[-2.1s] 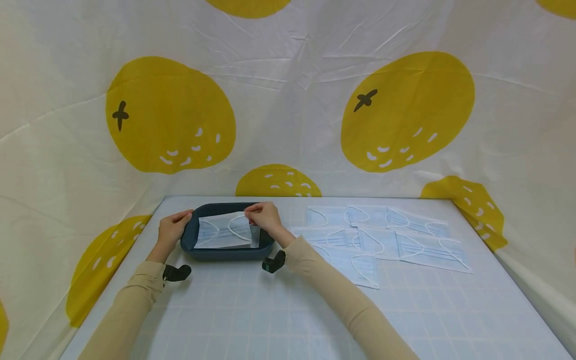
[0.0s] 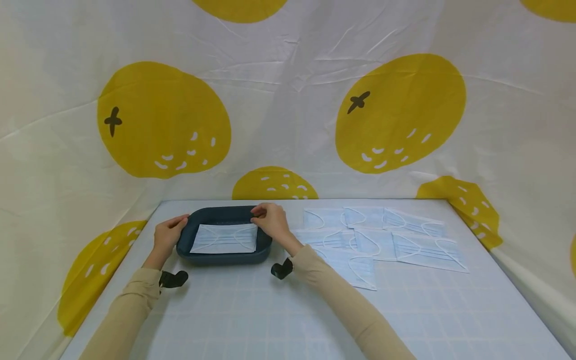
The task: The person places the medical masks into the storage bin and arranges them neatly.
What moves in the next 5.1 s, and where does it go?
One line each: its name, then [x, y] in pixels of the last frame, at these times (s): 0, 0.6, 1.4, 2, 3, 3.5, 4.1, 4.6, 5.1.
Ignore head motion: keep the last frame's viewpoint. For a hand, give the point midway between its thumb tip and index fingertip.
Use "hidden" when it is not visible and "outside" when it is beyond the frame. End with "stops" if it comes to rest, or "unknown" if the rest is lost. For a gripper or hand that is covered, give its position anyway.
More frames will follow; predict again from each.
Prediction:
right hand: [249, 217] [264, 214] [295, 211] [326, 215] [375, 215] [397, 215] [417, 225] [439, 232] [453, 234]

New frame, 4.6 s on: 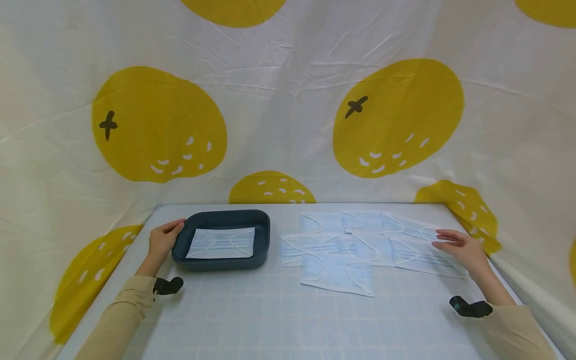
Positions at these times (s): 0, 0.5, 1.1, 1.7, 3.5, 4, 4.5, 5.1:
light blue medical mask: [426, 258] [426, 258] [426, 258] [426, 258] [430, 259] [431, 253] [428, 243] [415, 236]
right hand: [437, 237] [451, 239] [455, 243] [454, 246] [463, 256] [467, 248] [466, 240] [448, 232]

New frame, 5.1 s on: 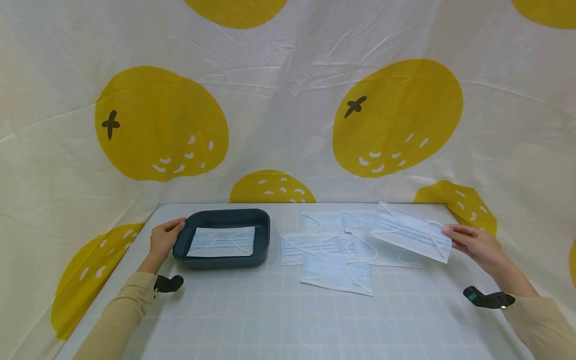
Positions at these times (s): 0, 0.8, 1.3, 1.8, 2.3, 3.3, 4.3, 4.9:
light blue medical mask: [413, 235] [382, 233] [365, 231] [348, 225] [332, 221] [295, 229] [257, 235] [238, 234]

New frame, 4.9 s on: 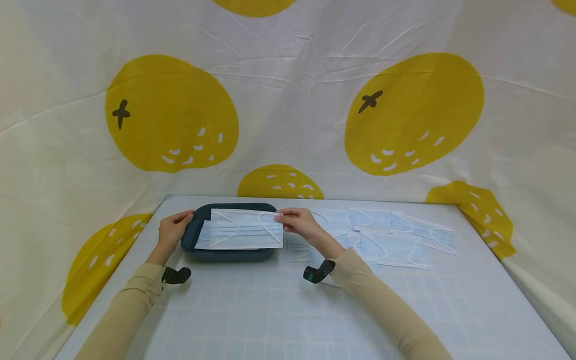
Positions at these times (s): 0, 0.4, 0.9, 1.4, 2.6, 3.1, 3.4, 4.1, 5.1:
light blue medical mask: [246, 229] [236, 227] [230, 229] [225, 230] [224, 234] [225, 235] stops
right hand: [274, 217] [264, 215] [255, 215] [245, 214] [243, 220] [246, 221] [248, 221] [252, 217] [272, 216]

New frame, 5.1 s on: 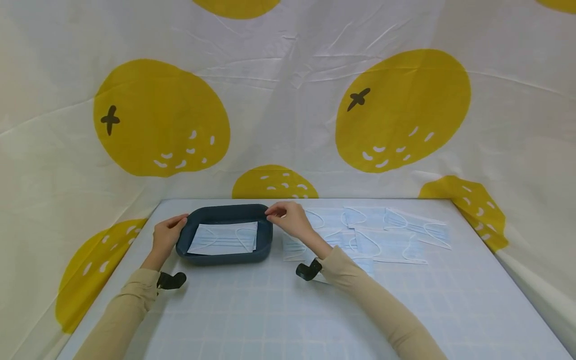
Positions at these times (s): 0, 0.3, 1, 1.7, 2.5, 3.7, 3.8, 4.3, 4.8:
right hand: [265, 216] [276, 218] [315, 219] [355, 228] [392, 233] [437, 228] [440, 227] [445, 226] [447, 226]

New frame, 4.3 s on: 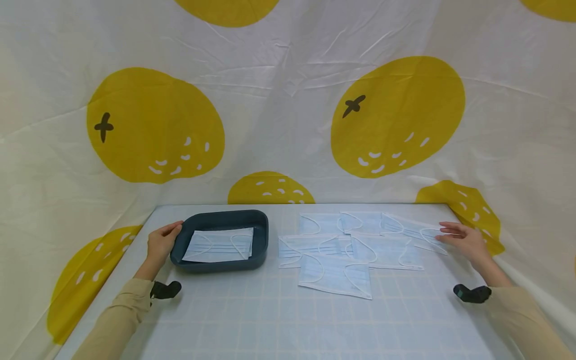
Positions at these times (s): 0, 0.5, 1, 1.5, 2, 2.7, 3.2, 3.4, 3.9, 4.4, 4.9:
light blue medical mask: [412, 232] [412, 232] [412, 232] [412, 232] [412, 232] [412, 232] [412, 234] [414, 234] [420, 232] [426, 229] [430, 222]
right hand: [441, 231] [443, 231] [446, 231] [445, 229] [444, 231] [444, 232] [446, 233] [448, 231] [456, 227] [465, 222] [472, 216]

